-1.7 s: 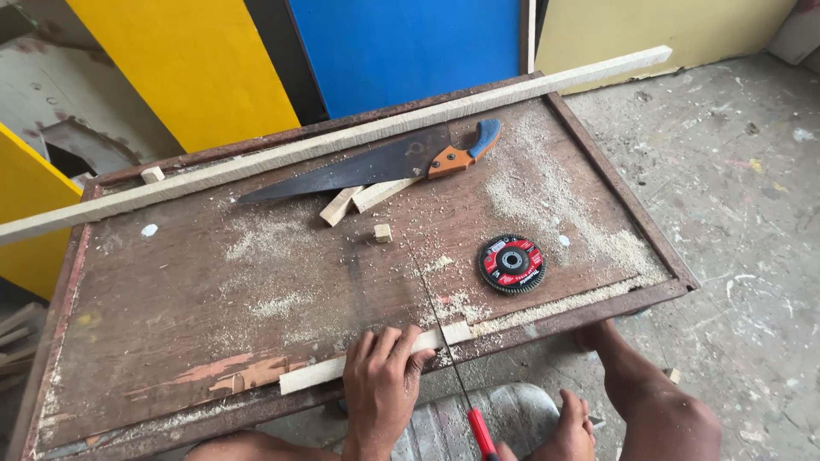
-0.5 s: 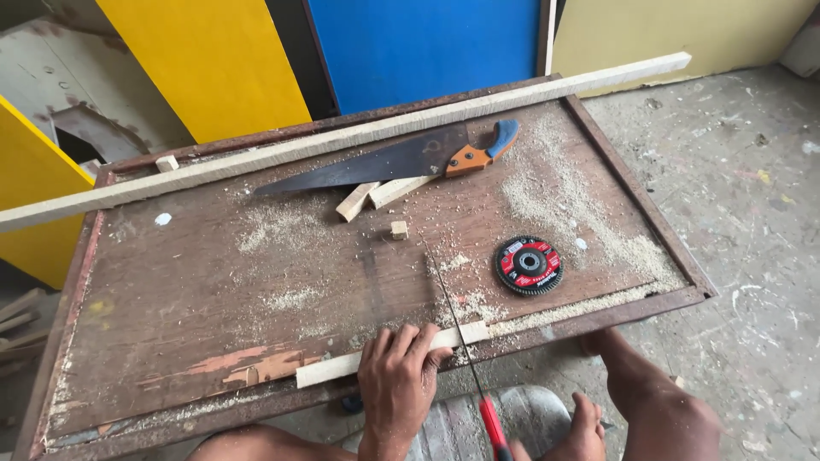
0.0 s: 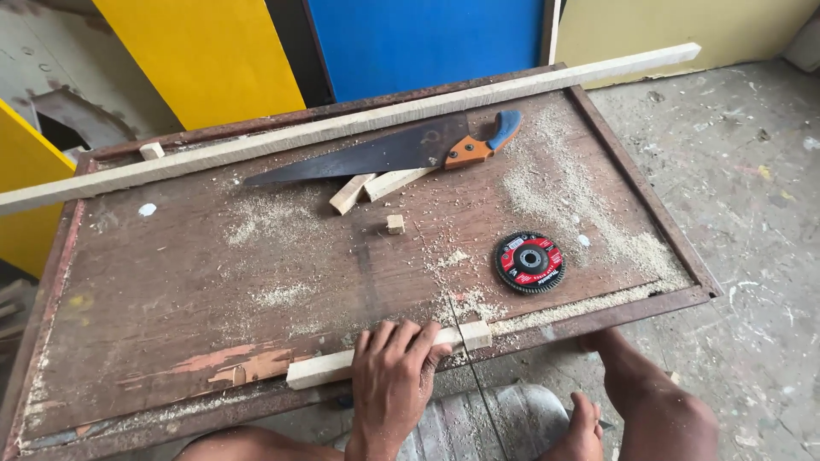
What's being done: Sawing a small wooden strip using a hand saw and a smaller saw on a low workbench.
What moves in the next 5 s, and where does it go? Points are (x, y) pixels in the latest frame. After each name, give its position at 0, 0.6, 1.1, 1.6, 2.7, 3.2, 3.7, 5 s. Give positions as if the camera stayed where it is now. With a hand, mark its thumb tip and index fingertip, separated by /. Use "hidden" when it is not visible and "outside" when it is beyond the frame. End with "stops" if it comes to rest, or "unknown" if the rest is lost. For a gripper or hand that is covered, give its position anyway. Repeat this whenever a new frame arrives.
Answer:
small red-handled saw: (484, 403) (494, 399) (486, 373) (498, 410) (493, 399) (499, 420) (492, 384) hidden
short wooden strip: (388, 355) (387, 347) (389, 340) (388, 333) (393, 350) stops
left hand: (439, 348)/(434, 320) (427, 293)/(425, 309) (419, 297)/(419, 322) (416, 285)/(416, 311) (429, 291)/(423, 320) (428, 294)/(424, 331) (443, 302)/(428, 325) (446, 299)/(437, 316)
right hand: (557, 428)/(578, 393) (560, 421)/(576, 392) (517, 439)/(555, 396) (551, 423)/(577, 392) (528, 393)/(581, 376) (513, 432)/(574, 396) (500, 456)/(574, 389) unknown

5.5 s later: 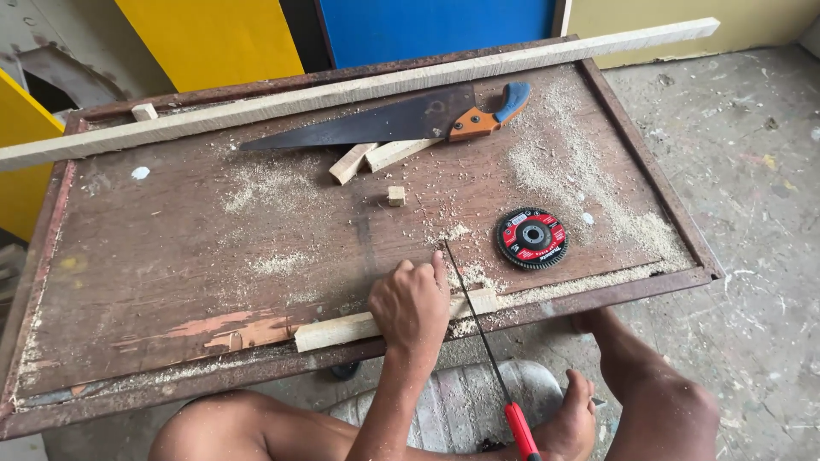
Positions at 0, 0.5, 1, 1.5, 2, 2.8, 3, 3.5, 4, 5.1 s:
small red-handled saw: hidden (504, 403) (502, 391) (503, 397) (508, 398) (499, 391) (506, 395) (497, 389) (489, 383) hidden
short wooden strip: (396, 320) (396, 321) (399, 323) (400, 319) (399, 322) (402, 329) (404, 354) (400, 365) (369, 370) (395, 385)
left hand: (437, 253)/(428, 292) (432, 259)/(431, 298) (452, 269)/(434, 302) (442, 255)/(432, 296) (454, 282)/(437, 287) (463, 323)/(441, 313) (472, 359)/(442, 323) (468, 340)/(436, 299) (432, 352)/(410, 325) (458, 378)/(448, 323)

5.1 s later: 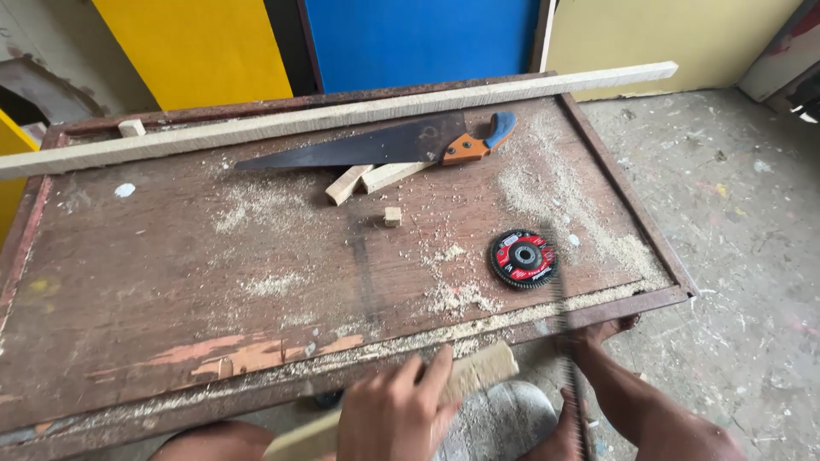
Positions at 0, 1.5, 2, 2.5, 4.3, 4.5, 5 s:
small red-handled saw: hidden hidden hidden (491, 413) (476, 291) stops
short wooden strip: (395, 410) (390, 357) (390, 355) (390, 352) (384, 445) (433, 422) (454, 427)
red and black flap disc: (523, 257) (523, 257) (523, 257) (523, 257) (519, 255) (537, 238) (497, 456)
small wooden offcut block: hidden hidden hidden hidden (572, 240) (565, 247) (544, 266)
left hand: (457, 400)/(447, 344) (436, 356)/(440, 326) (457, 351)/(441, 320) (458, 350)/(441, 320) (407, 449)/outside (437, 406)/(444, 445) (486, 434)/(477, 430)

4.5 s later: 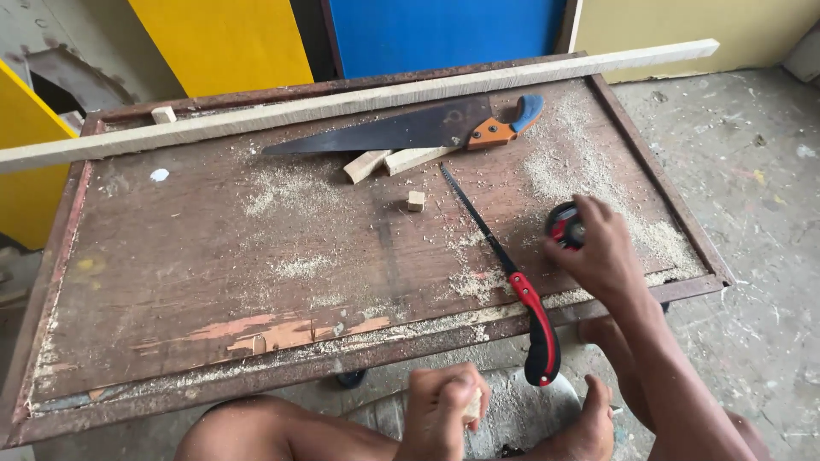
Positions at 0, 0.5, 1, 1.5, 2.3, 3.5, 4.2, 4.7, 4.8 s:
short wooden strip: (466, 405) (485, 411) (489, 422) (491, 416) (492, 419) (469, 397) (501, 420) (506, 416) (508, 418)
red and black flap disc: (571, 227) (530, 440) (526, 443) (535, 403) (541, 434) (609, 247) (621, 248) stops
small wooden offcut block: (598, 237) (577, 253) stops
left hand: (470, 389)/(476, 428) (518, 419)/(507, 415) (527, 420)/(525, 398) (523, 426)/(508, 414) (519, 411)/(515, 405) (489, 394)/(493, 412) (541, 436)/(535, 424) (547, 433)/(541, 422) (551, 438)/(545, 423)
right hand: (544, 246)/(576, 198) (504, 457)/(500, 385) outside/(490, 396) (512, 445)/(494, 383) (515, 460)/(500, 386) (592, 244)/(613, 217) (617, 241)/(640, 219) (656, 260)/(660, 228) (648, 258)/(655, 229)

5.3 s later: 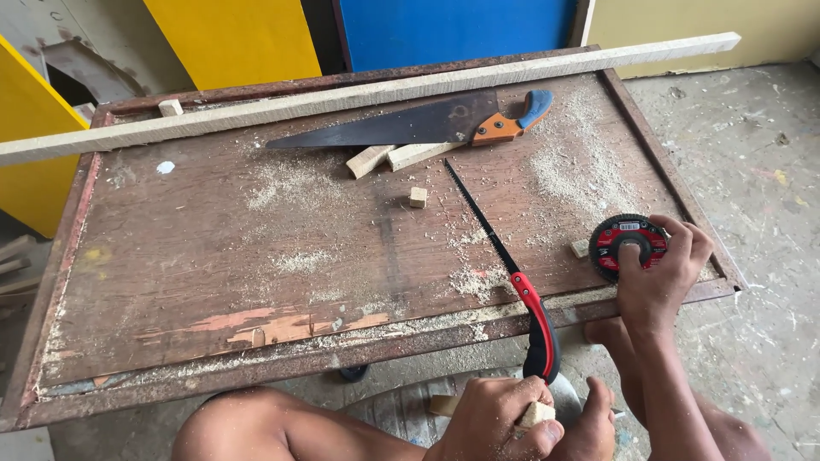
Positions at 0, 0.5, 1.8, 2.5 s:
small red-handled saw: (514, 270) (514, 270) (638, 364) (514, 346)
short wooden strip: (507, 411) (488, 401) (370, 271) (370, 271)
small wooden cube: (418, 197) (418, 197) (423, 196) (500, 325)
left hand: (550, 430)/(545, 417) (523, 405)/(516, 417) (413, 195)/(414, 202) (503, 339)/(491, 314)
right hand: (635, 248)/(655, 218) (625, 240)/(629, 226) (602, 381)/(613, 417) (528, 379)/(585, 377)

